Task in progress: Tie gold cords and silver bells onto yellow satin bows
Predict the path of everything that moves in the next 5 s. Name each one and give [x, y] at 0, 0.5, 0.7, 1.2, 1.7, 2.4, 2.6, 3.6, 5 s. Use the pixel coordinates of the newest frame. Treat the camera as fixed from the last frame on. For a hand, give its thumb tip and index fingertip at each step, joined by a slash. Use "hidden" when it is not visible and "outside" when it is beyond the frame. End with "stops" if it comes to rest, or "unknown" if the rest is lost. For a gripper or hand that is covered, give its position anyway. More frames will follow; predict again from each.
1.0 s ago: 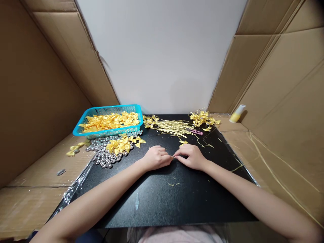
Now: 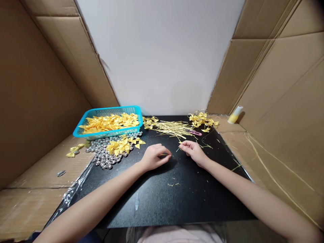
pink thread snips: [195, 133] [195, 133] [195, 133] [196, 133] [192, 130] [180, 118] [175, 121] stops
short gold cord: [178, 149] [181, 142] [180, 154] [161, 174] [160, 171] [146, 162] [143, 167] [145, 164] [147, 159]
left hand: [170, 155]/[170, 157] [177, 159]/[177, 161] [178, 158]/[175, 162] [179, 156]/[176, 159] [174, 150]/[172, 153] [169, 122]/[168, 130] [169, 125]/[167, 133] [170, 126]/[167, 136] [169, 123]/[168, 131]
right hand: [179, 146]/[180, 149] [182, 146]/[181, 149] [181, 148]/[181, 152] [189, 135]/[189, 136] [190, 131]/[191, 126] [183, 122]/[174, 117] [182, 126]/[171, 121] [182, 125]/[173, 122] [182, 123]/[172, 119]

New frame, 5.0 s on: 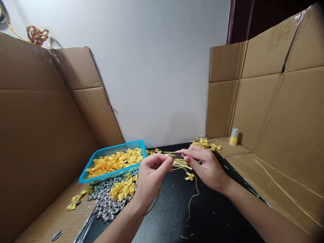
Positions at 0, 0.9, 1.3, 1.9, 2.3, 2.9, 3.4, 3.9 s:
pink thread snips: [180, 156] [179, 156] [180, 154] [194, 151] [185, 165] [183, 169] [186, 168] [189, 168]
short gold cord: [156, 200] [157, 197] [157, 196] [163, 176] [162, 179] [165, 175] [169, 179] [176, 185]
left hand: [173, 158]/[173, 166] [174, 158]/[173, 166] [175, 157]/[175, 164] [164, 146]/[164, 147] [162, 146]/[161, 147] [164, 149]/[165, 151] [167, 155]/[167, 157] [171, 169]/[171, 174]
right hand: [184, 157]/[175, 153] [184, 157]/[175, 154] [185, 155]/[177, 153] [183, 154]/[196, 158] [167, 175]/[181, 177] [164, 186]/[173, 182] [166, 186]/[176, 185] [170, 181]/[186, 178]

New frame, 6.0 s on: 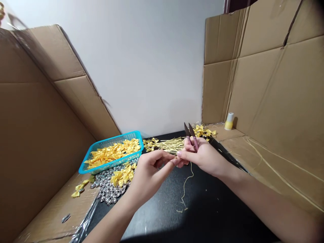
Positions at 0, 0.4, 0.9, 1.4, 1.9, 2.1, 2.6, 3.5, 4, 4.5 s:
pink thread snips: [192, 138] [172, 153] [171, 155] [172, 154] [172, 154] [173, 154] [172, 151] hidden hidden [187, 146]
short gold cord: [176, 157] [167, 154] [165, 153] [166, 152] [166, 152] [166, 152] [171, 153] [176, 153] [185, 178] [174, 179]
left hand: [178, 161]/[176, 165] [167, 154]/[165, 160] [170, 157]/[166, 162] [171, 157]/[167, 162] [171, 157]/[166, 163] [171, 157]/[166, 163] [171, 153]/[167, 159] [173, 151]/[170, 155] [175, 161]/[175, 155] [177, 177]/[182, 170]
right hand: [172, 154]/[193, 152] [176, 155]/[184, 165] [174, 158]/[185, 169] [174, 158]/[186, 168] [175, 158]/[187, 168] [175, 157]/[187, 167] [174, 154]/[185, 165] [183, 144]/[184, 140] unknown

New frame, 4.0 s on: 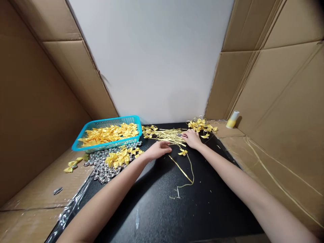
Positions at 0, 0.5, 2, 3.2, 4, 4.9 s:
short gold cord: [181, 169] [160, 160] stops
yellow satin bow with bell and thread: [183, 153] [183, 153] [170, 167] [161, 166] [162, 168] [175, 176]
left hand: [173, 151]/[172, 146] [173, 167]/[178, 161] [173, 167]/[172, 156] [165, 163]/[165, 161] [166, 165]/[166, 163] [178, 178]/[182, 169]

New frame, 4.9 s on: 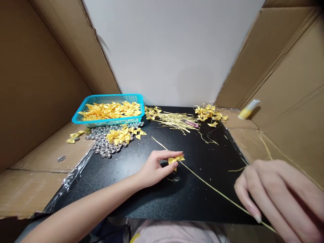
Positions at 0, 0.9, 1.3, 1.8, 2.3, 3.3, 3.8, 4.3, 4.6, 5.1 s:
yellow satin bow with bell and thread: [176, 161] [174, 159] [174, 160] [179, 160] [176, 164] [200, 179] [200, 178] [200, 176] [200, 176] [201, 179]
left hand: [178, 163]/[183, 154] [178, 162]/[182, 154] [176, 161]/[180, 154] [182, 186]/[176, 161] [173, 184]/[176, 174] [198, 176]/[198, 172] [198, 178]/[202, 177] [198, 171]/[196, 176] [198, 169]/[197, 174] [200, 178]/[199, 181]

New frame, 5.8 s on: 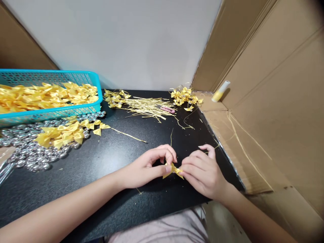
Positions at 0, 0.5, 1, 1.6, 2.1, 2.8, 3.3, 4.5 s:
yellow satin bow with bell and thread: [174, 171] [174, 172] [172, 176] [171, 172] [172, 172] [146, 126] [133, 122] [123, 139]
left hand: [174, 167]/[167, 171] [172, 169]/[175, 174] [172, 172]/[171, 176] [167, 158]/[171, 166] [168, 171]/[174, 172] [133, 115]/[114, 121] unknown
right hand: [182, 169]/[182, 174] [180, 170]/[181, 176] [179, 170]/[180, 176] [179, 170]/[180, 175] [179, 169]/[179, 175] [154, 124]/[163, 134] [146, 121]/[156, 131] [153, 131]/[157, 142]

